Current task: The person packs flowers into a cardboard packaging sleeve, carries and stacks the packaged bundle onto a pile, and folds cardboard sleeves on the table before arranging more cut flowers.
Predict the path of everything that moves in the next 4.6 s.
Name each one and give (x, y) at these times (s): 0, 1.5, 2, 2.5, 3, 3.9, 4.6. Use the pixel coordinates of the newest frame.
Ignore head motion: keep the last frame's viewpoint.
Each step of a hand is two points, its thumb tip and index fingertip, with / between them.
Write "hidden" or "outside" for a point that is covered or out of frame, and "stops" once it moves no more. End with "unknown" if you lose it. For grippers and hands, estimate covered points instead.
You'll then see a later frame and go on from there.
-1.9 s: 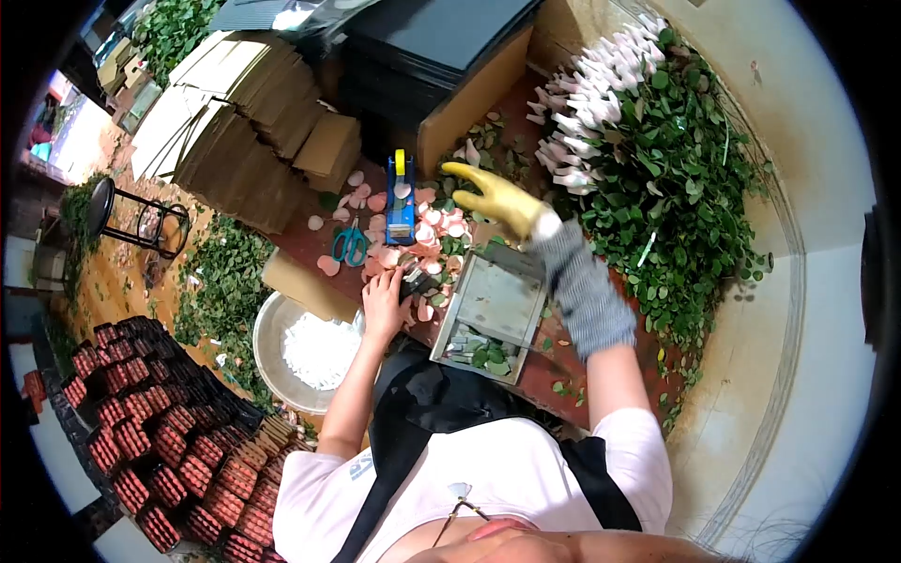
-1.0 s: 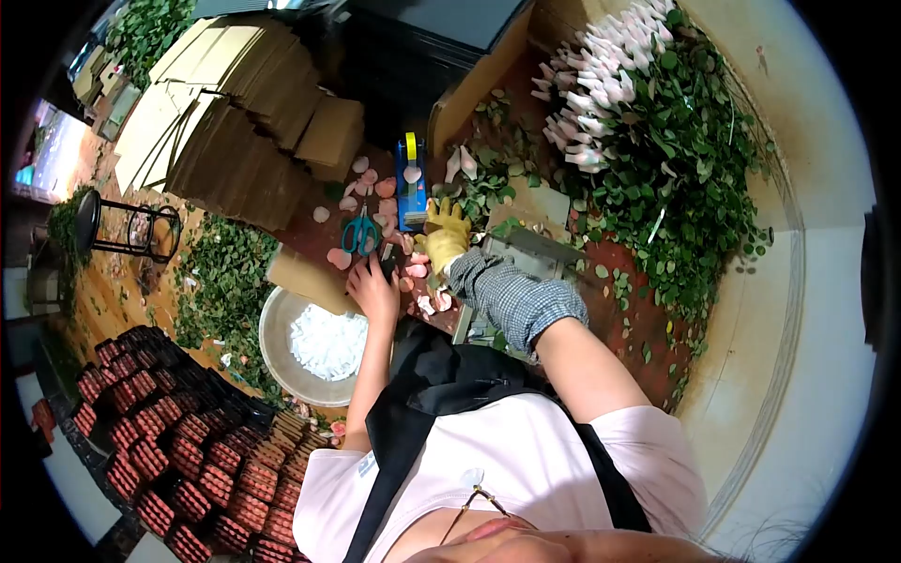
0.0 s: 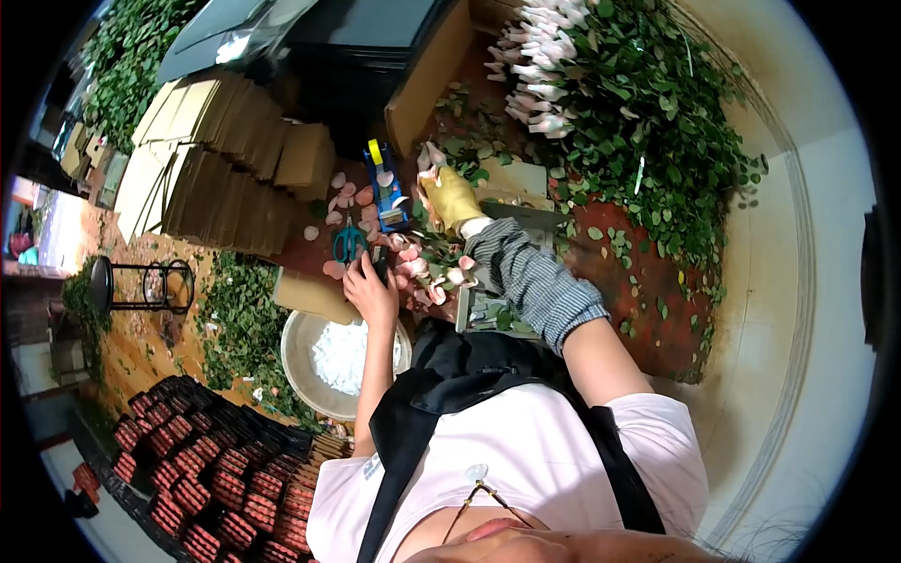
handful of pink petals and leaves: (429, 267) (433, 265) (409, 265) hidden hidden hidden hidden
left hand: (387, 271)/(362, 251) (452, 272)/(443, 269) (421, 273)/(407, 271) (427, 453)/(424, 460) (436, 302)/(413, 280) (387, 237)/(375, 236) (256, 169)/(250, 191)
right hand: (423, 175)/(424, 182) (628, 247)/(640, 222) (518, 267)/(511, 245) (523, 267)/(518, 241) (523, 262)/(522, 235) stops

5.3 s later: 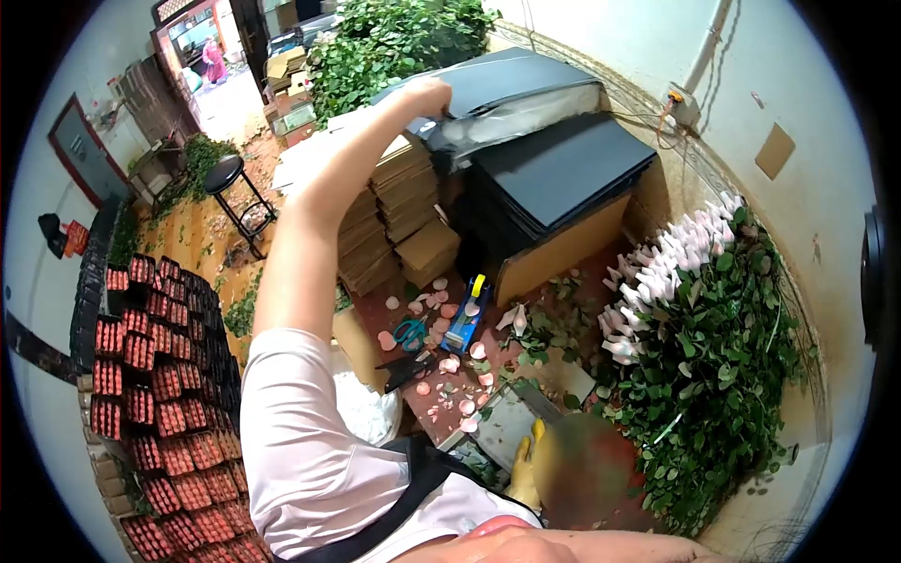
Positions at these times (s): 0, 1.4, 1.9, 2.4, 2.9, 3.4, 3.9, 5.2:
black corrugated wrapping sheet: (493, 87) (592, 365) (513, 394) (585, 443) (515, 436) (513, 447) (520, 437) (516, 435)
left hand: (440, 113)/(440, 112) (459, 198)/(517, 206) (494, 225)/(497, 196) (533, 366)/(552, 348) (508, 430)/(523, 421) (498, 450)/(527, 420) (499, 443)/(527, 422) (469, 401)/(465, 404)
right hand: (527, 440)/(539, 422) (610, 542)/(610, 525) (580, 510)/(569, 501) (615, 449)/(623, 432) (534, 439)/(537, 427) (526, 412)/(541, 384) (518, 452)/(528, 421) (518, 456)/(534, 418)

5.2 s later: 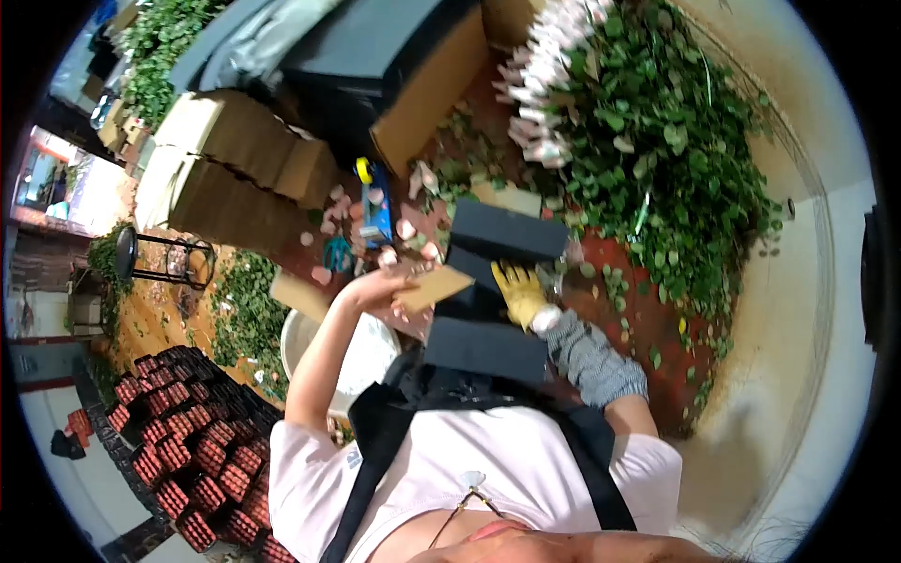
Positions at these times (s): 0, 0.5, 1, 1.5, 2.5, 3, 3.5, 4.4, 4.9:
small brown cardboard piece: (434, 289) (468, 280) (466, 274) (469, 274) (468, 274) (470, 272) stops
long-stemmed pink rose: hidden hidden hidden hidden (698, 204) (599, 323) (564, 336) stops
long-stemmed pink rose: hidden hidden hidden hidden hidden (647, 239) (647, 239) (601, 316) (570, 328)
left hand: (415, 284)/(417, 289) (466, 283)/(453, 282) (478, 299)/(475, 297) (482, 309)/(475, 299) (476, 311)/(470, 299) (483, 300)/(477, 291) (480, 260)/(478, 289) (467, 289)/(471, 276) (460, 307)/(478, 279)
right hand: (506, 308)/(498, 263) (488, 290)/(486, 262) (488, 286)/(485, 271) (526, 352)/(512, 324) (733, 187)/(735, 185) (629, 308)/(630, 302) (580, 336)/(581, 324) (642, 336)/(642, 324) (581, 350)/(582, 336)

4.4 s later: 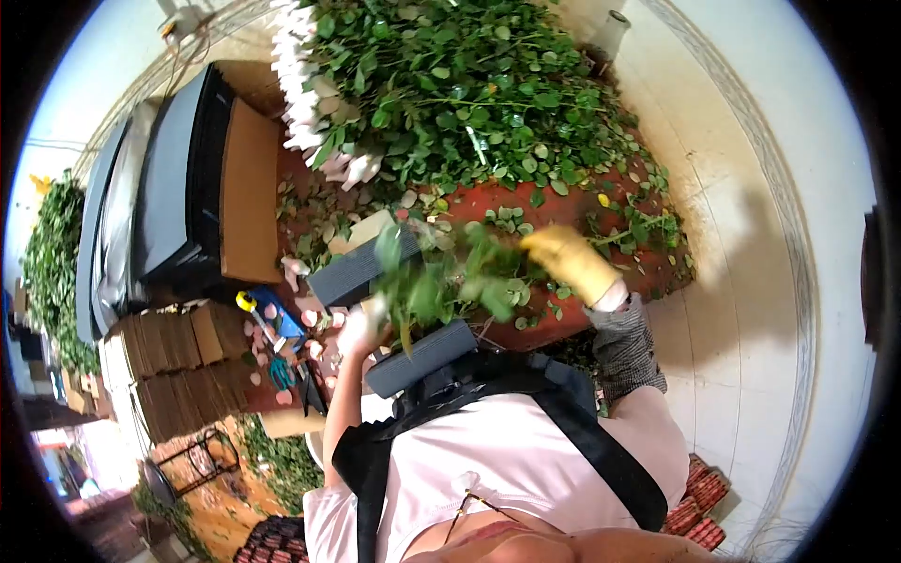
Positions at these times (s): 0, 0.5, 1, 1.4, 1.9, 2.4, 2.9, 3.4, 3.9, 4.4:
long-stemmed pink rose: (486, 267) (494, 287) (485, 287) (485, 287) (508, 293) (495, 293) stops
long-stemmed pink rose: hidden hidden hidden hidden hidden (437, 107) (447, 60) (418, 156) (475, 279) (471, 262)
left hand: (389, 324)/(386, 310) (389, 345)/(385, 313) (388, 339)/(386, 314) (396, 344)/(390, 322) (396, 339)/(394, 319) (393, 350)/(394, 322) (389, 351)/(393, 323) (391, 348)/(393, 319) (385, 348)/(393, 321) (384, 343)/(388, 325)
right hand: (536, 253)/(525, 244) (515, 298)/(509, 284) (448, 123)/(450, 111) (464, 218)/(464, 193) (510, 285)/(517, 270) (446, 127)/(440, 118) (464, 56)/(463, 50) (506, 124)/(473, 127) (490, 279)/(481, 269) (487, 260)/(489, 260)

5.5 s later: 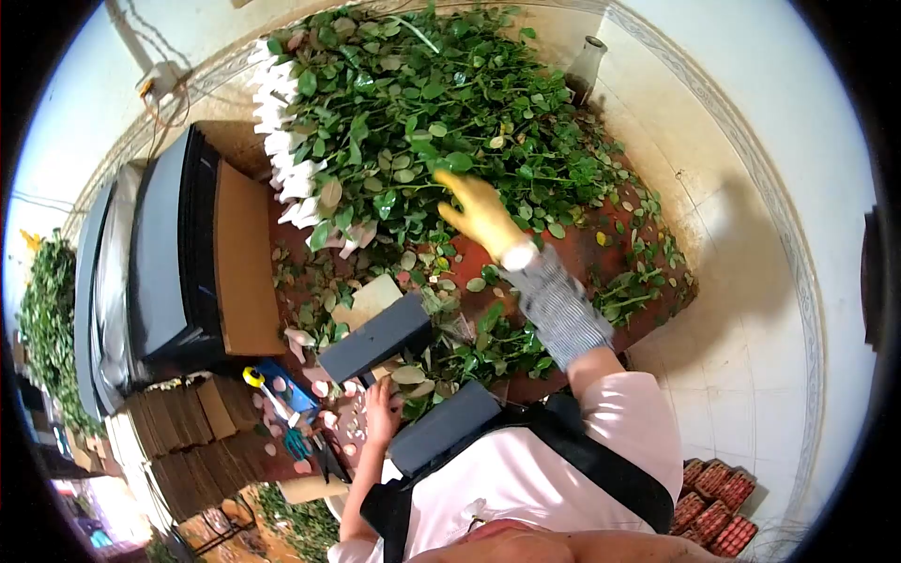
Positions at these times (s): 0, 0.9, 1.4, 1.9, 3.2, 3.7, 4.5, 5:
long-stemmed pink rose: hidden (442, 184) (457, 186) (431, 256) (491, 326) (490, 338) stops
right hand: (442, 208)/(440, 174) (456, 191)/(442, 173) (477, 190)/(461, 159) (491, 176)/(480, 160) (509, 323)/(499, 305) (435, 182)/(428, 172) (469, 245)/(471, 244) (434, 148)/(429, 140)

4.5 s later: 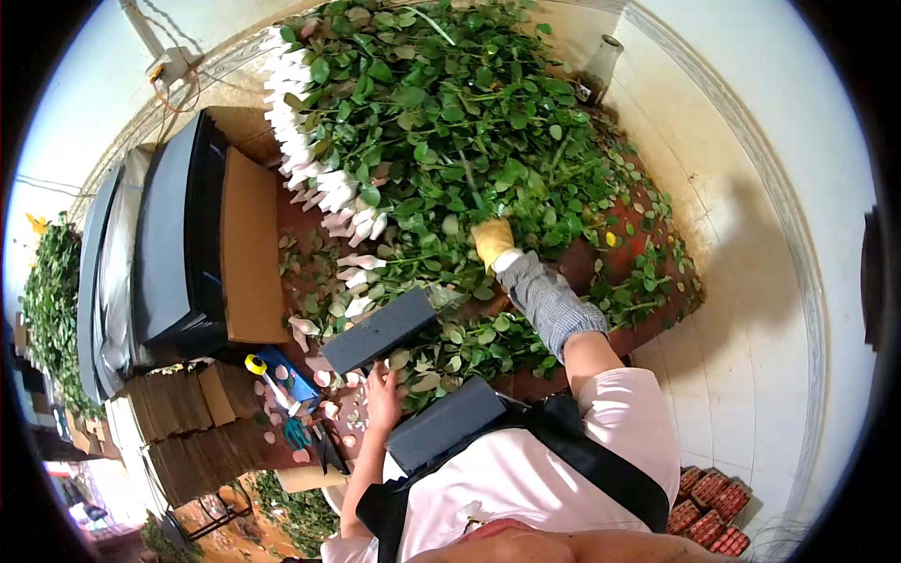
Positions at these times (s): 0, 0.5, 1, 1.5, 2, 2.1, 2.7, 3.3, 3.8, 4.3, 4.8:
long-stemmed pink rose: hidden (433, 125) (461, 144) (448, 338) stops
white mesh bud sleeve: hidden hidden hidden hidden (395, 411) (395, 411) (397, 407) (342, 417) hidden hidden hidden
white mesh bud sleeve: hidden hidden hidden hidden (394, 395) (394, 395) (394, 395) (394, 395) (396, 390) (329, 405) (341, 409)
left hand: (400, 391)/(394, 371) (400, 393)/(393, 373) (400, 392)/(395, 372) (405, 393)/(397, 373) (387, 401)/(369, 380) (369, 403)/(360, 392) (403, 406)/(399, 411) (343, 417)/(346, 420) (403, 389)/(395, 399) (322, 420)/(332, 429) (399, 377)/(395, 384)
right hand: (478, 240)/(480, 238) (446, 140)/(442, 132) (502, 142)/(492, 137) (489, 323)/(473, 317) (491, 327)/(479, 306) (469, 348)/(447, 327) (404, 391)/(406, 383) (425, 403)/(425, 390) (418, 387)/(427, 374) (434, 380)/(436, 374) (406, 383)/(411, 372)

